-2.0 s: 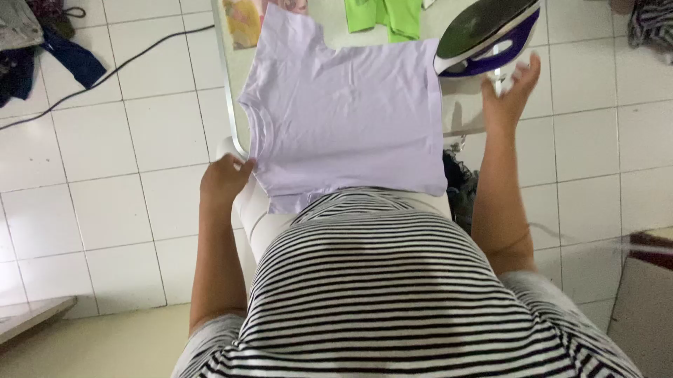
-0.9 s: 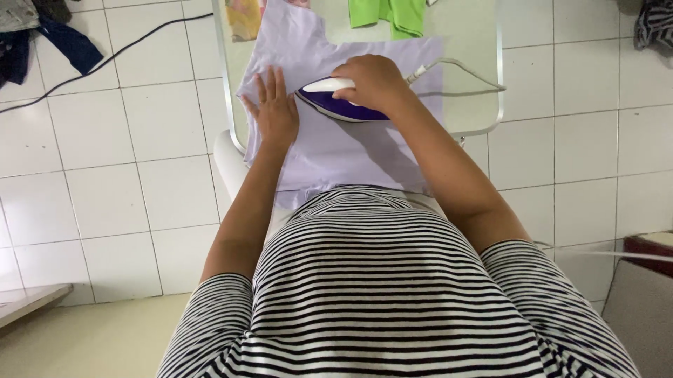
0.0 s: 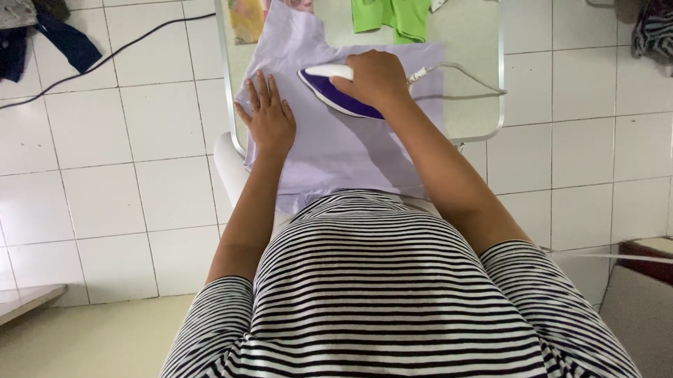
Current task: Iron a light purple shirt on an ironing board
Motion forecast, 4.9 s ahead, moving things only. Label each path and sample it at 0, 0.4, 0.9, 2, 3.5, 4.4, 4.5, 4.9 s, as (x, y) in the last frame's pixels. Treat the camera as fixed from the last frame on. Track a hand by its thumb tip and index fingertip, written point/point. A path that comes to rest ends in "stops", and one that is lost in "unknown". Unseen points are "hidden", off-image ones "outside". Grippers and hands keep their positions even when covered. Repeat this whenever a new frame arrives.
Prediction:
purple and white iron: (352, 91) (356, 90) (359, 97) (368, 97) stops
right hand: (334, 79)/(357, 78) (338, 80)/(365, 77) (339, 97)/(367, 83) (348, 93)/(375, 85) (357, 101)/(387, 91) (355, 100)/(382, 92) (356, 103)/(380, 94) (358, 92)/(384, 86)

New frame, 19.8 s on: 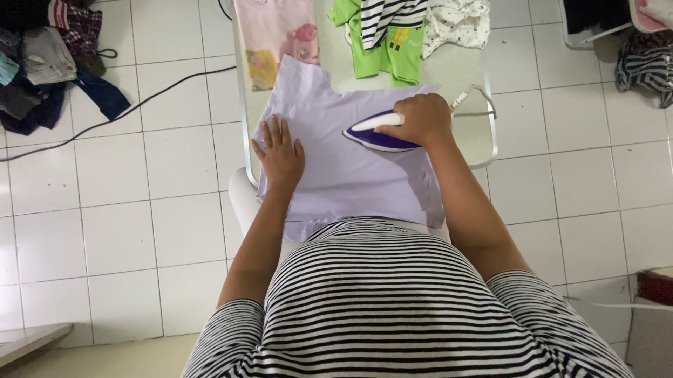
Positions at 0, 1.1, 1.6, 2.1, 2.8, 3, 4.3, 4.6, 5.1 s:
purple and white iron: (391, 130) (391, 125) (393, 130) (392, 130) (398, 127) (397, 118) (373, 140) (370, 130) (377, 126)
left hand: (297, 143)/(283, 121) (296, 142)/(283, 120) (297, 142)/(284, 121) (299, 143)/(285, 121) (296, 140)/(278, 118) (296, 139)/(278, 118) (334, 141)/(319, 118) (339, 147)/(319, 122) (340, 146)/(320, 121)
right hand: (377, 130)/(401, 118) (379, 119)/(403, 113) (375, 129)/(400, 121) (368, 129)/(392, 117) (369, 118)/(399, 115) (372, 100)/(402, 108) (344, 132)/(373, 130) (340, 118)/(370, 113) (349, 129)/(378, 121)

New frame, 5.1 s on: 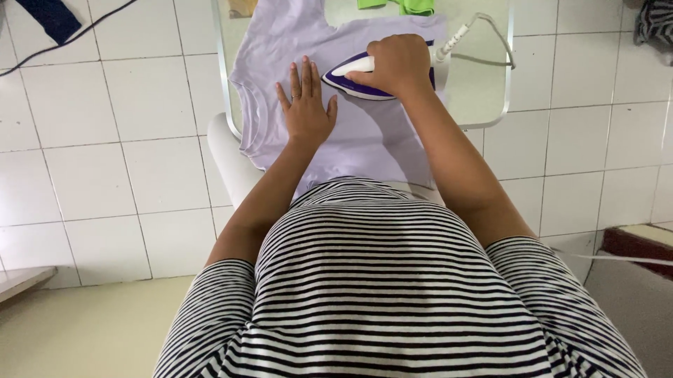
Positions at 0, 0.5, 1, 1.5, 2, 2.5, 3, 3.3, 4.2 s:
purple and white iron: (379, 73) (381, 73) (382, 68) (388, 72) (391, 73) (391, 70) stops
right hand: (347, 75)/(380, 66) (347, 75)/(383, 63) (348, 59)/(387, 56) (352, 70)/(389, 60) (356, 76)/(392, 65) (356, 73)/(392, 63) (357, 63)/(394, 56) (358, 71)/(395, 62) (362, 61)/(399, 55)

